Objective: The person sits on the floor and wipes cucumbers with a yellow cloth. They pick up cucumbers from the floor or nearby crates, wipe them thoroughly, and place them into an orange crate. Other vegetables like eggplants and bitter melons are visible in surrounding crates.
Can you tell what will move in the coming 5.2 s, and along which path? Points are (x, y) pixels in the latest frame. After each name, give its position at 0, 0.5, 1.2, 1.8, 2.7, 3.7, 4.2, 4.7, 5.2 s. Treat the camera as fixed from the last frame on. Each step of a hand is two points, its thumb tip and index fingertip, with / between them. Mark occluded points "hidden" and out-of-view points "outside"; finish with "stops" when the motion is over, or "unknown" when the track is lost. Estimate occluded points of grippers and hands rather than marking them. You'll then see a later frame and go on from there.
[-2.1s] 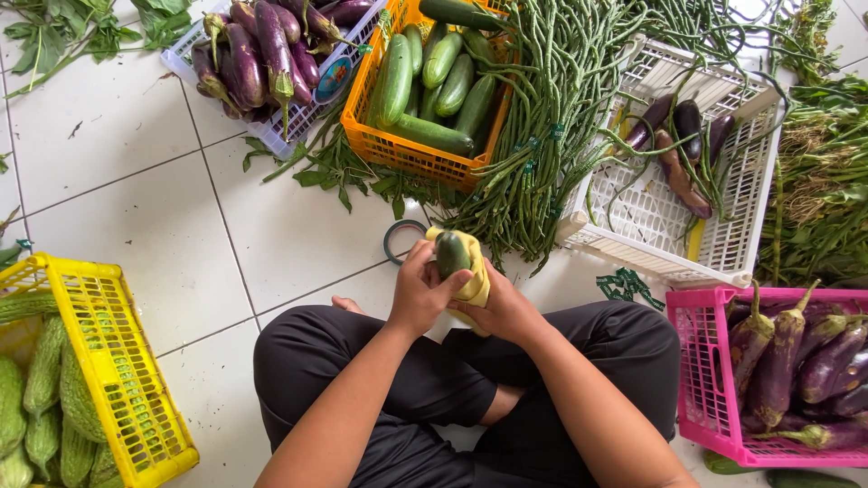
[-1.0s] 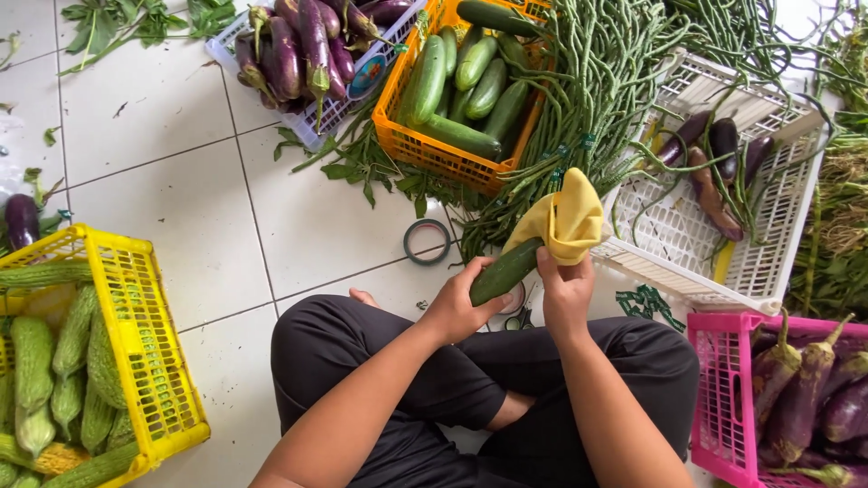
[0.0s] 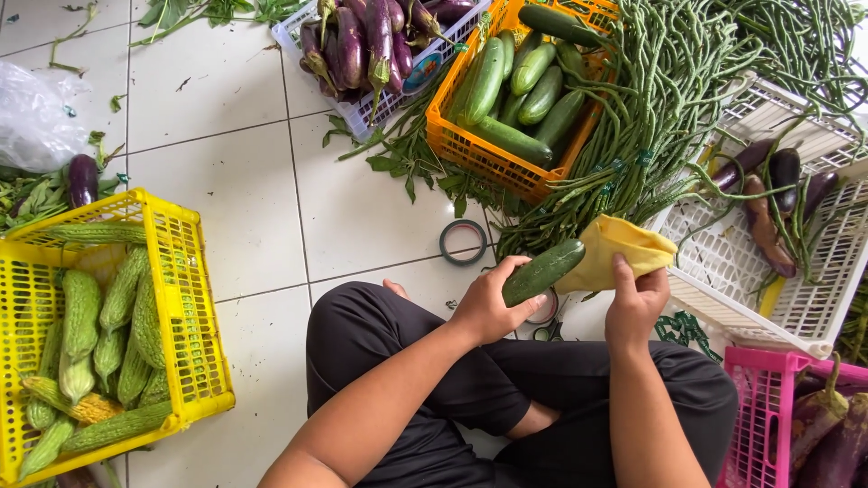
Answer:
green cucumber: (542, 272) (545, 282) (549, 306) (514, 240) (497, 278) (543, 287) (553, 296) (550, 294) (549, 302)
yellow cloth: (617, 253) (615, 258) (567, 279) (528, 275) (535, 313) (615, 282) (624, 284) (595, 270) (584, 273)
left hand: (544, 301)/(532, 265) (551, 310)/(543, 268) (539, 330)/(534, 297) (510, 259)/(512, 259) (485, 234)/(493, 231) (533, 311)/(518, 284) (539, 325)/(526, 298) (550, 323)/(534, 290) (541, 330)/(525, 306)
right hand: (618, 260)/(627, 250) (613, 267)/(608, 237) (574, 256)/(574, 278) (506, 305)/(512, 276) (528, 326)/(521, 295) (600, 254)/(581, 250) (610, 257)/(605, 265) (611, 262)/(610, 251) (600, 258)/(598, 254)

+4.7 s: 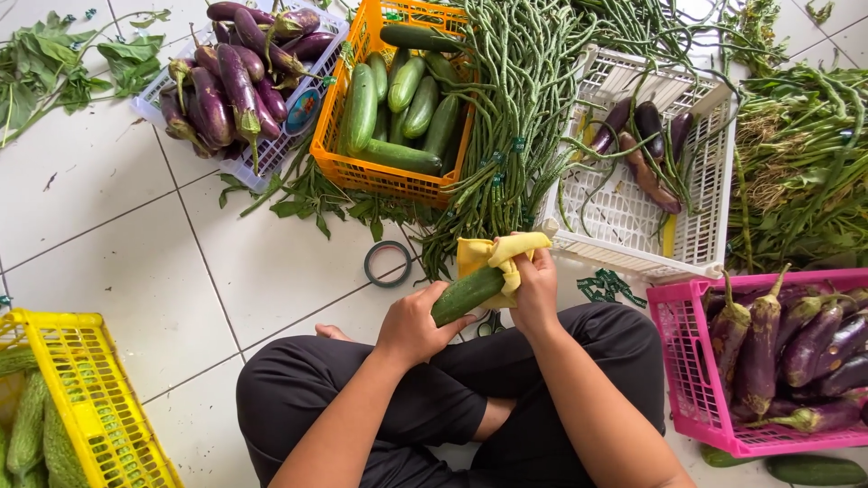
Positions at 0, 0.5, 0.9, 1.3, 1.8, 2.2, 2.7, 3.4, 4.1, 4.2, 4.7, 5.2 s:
green cucumber: (469, 294) (471, 301) (453, 308) (449, 314) (466, 294) (463, 257) (444, 288) (450, 293) (471, 304) (479, 310) (474, 313) (461, 300)
yellow cloth: (505, 259) (497, 265) (466, 279) (473, 282) (501, 251) (457, 276) (457, 306) (497, 268) (527, 269) (518, 277) (514, 279) (492, 272)
left hand: (473, 322)/(452, 295) (469, 330)/(451, 311) (451, 326)/(436, 305) (450, 326)/(435, 306) (480, 327)/(462, 304) (455, 309)/(455, 297) (423, 294)/(430, 239) (459, 319)/(440, 304) (470, 333)/(452, 320) (477, 343)/(460, 319) (473, 348)/(463, 322) (447, 327)/(431, 312)
right hand: (516, 248)/(513, 238) (506, 246)/(505, 244) (471, 278)/(469, 284) (458, 290)/(464, 292) (508, 253)/(502, 240) (463, 279)/(461, 256) (453, 299)/(440, 300) (513, 259)/(501, 260) (541, 258)/(516, 260) (543, 262)/(523, 274) (534, 274)/(516, 281) (498, 256)/(498, 255)

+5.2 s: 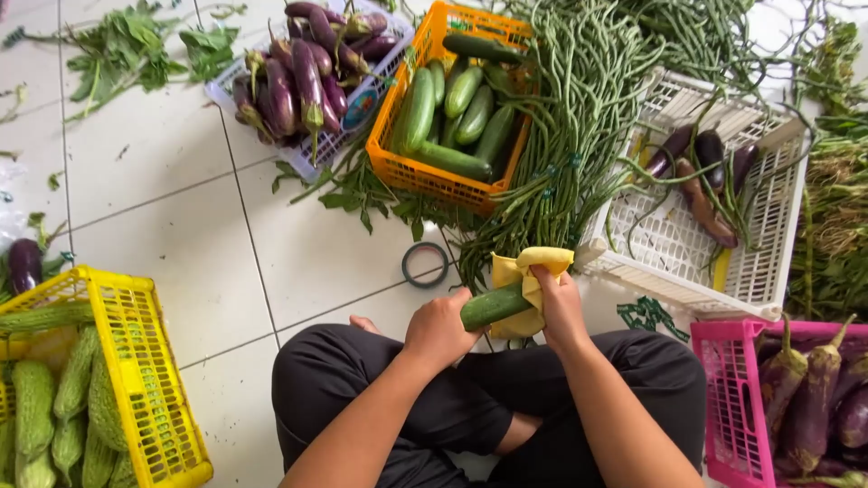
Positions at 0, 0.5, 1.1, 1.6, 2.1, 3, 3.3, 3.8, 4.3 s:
green cucumber: (498, 305) (500, 311) (511, 293) (475, 297) (519, 299) (522, 307) (534, 299) (513, 299) (514, 286)
yellow cloth: (530, 281) (534, 285) (560, 272) (498, 295) (544, 285) (555, 269) (592, 277) (545, 271) (553, 273)
left hand: (482, 330)/(467, 314) (491, 341)/(469, 321) (508, 314)/(484, 272) (479, 281)/(467, 251) (531, 317)/(515, 302) (529, 316)/(518, 329) (538, 326)/(515, 288) (516, 319)/(498, 294) (522, 311)/(497, 291)
right hand: (538, 265)/(537, 265) (541, 269)/(540, 269) (575, 255)/(568, 253) (485, 292)/(475, 283) (542, 268)/(551, 231) (571, 251)/(559, 255) (604, 263)/(587, 282) (541, 269)/(544, 268) (548, 264)/(545, 255)

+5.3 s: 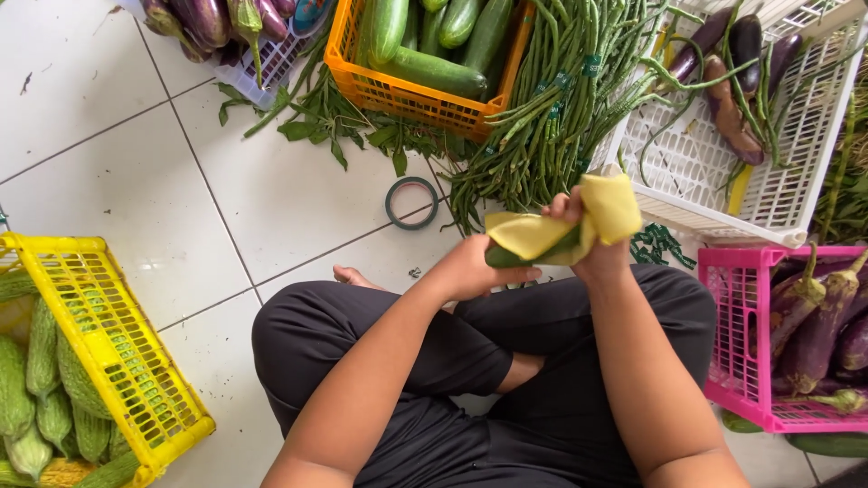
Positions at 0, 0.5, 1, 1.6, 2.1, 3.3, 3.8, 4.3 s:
green cucumber: (532, 252) (500, 252) (512, 233) (485, 213) (518, 224) (535, 225) (531, 230) (545, 237)
yellow cloth: (580, 221) (527, 227) (551, 203) (533, 215) (526, 253) (594, 199) (594, 210) (604, 195)
left hand: (530, 274)/(514, 251) (506, 229)/(507, 242) (523, 262)/(503, 235) (503, 219)/(459, 184) (540, 253)/(517, 194) (528, 262)/(513, 232) (533, 264)/(520, 233) (524, 271)/(517, 232)
right hand: (602, 201)/(582, 204) (514, 218)/(518, 172) (559, 203)/(563, 166) (535, 200)/(523, 203) (547, 216)/(525, 212) (608, 174)/(631, 177) (607, 203)/(578, 174) (645, 176)/(635, 163)

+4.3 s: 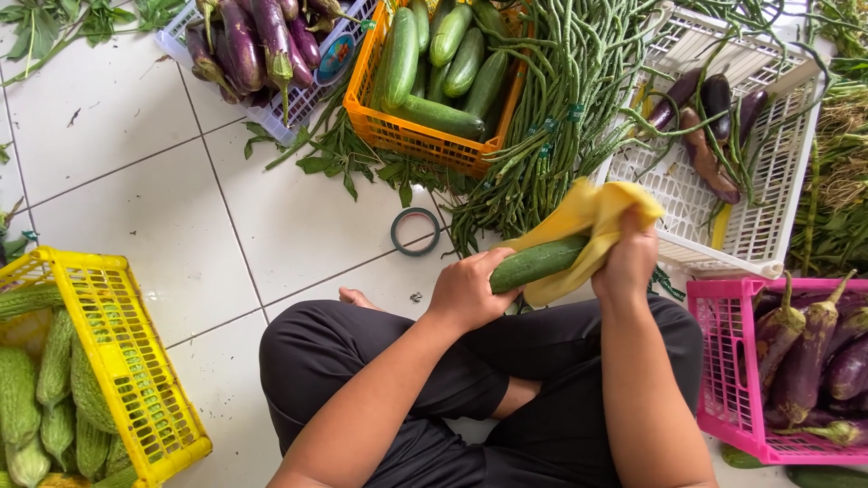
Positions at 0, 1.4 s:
green cucumber: (538, 263) (528, 240)
yellow cloth: (594, 226) (669, 137)
left hand: (518, 294)/(512, 258) (514, 270)/(499, 249)
right hand: (632, 210)/(622, 198) (742, 139)/(724, 103)

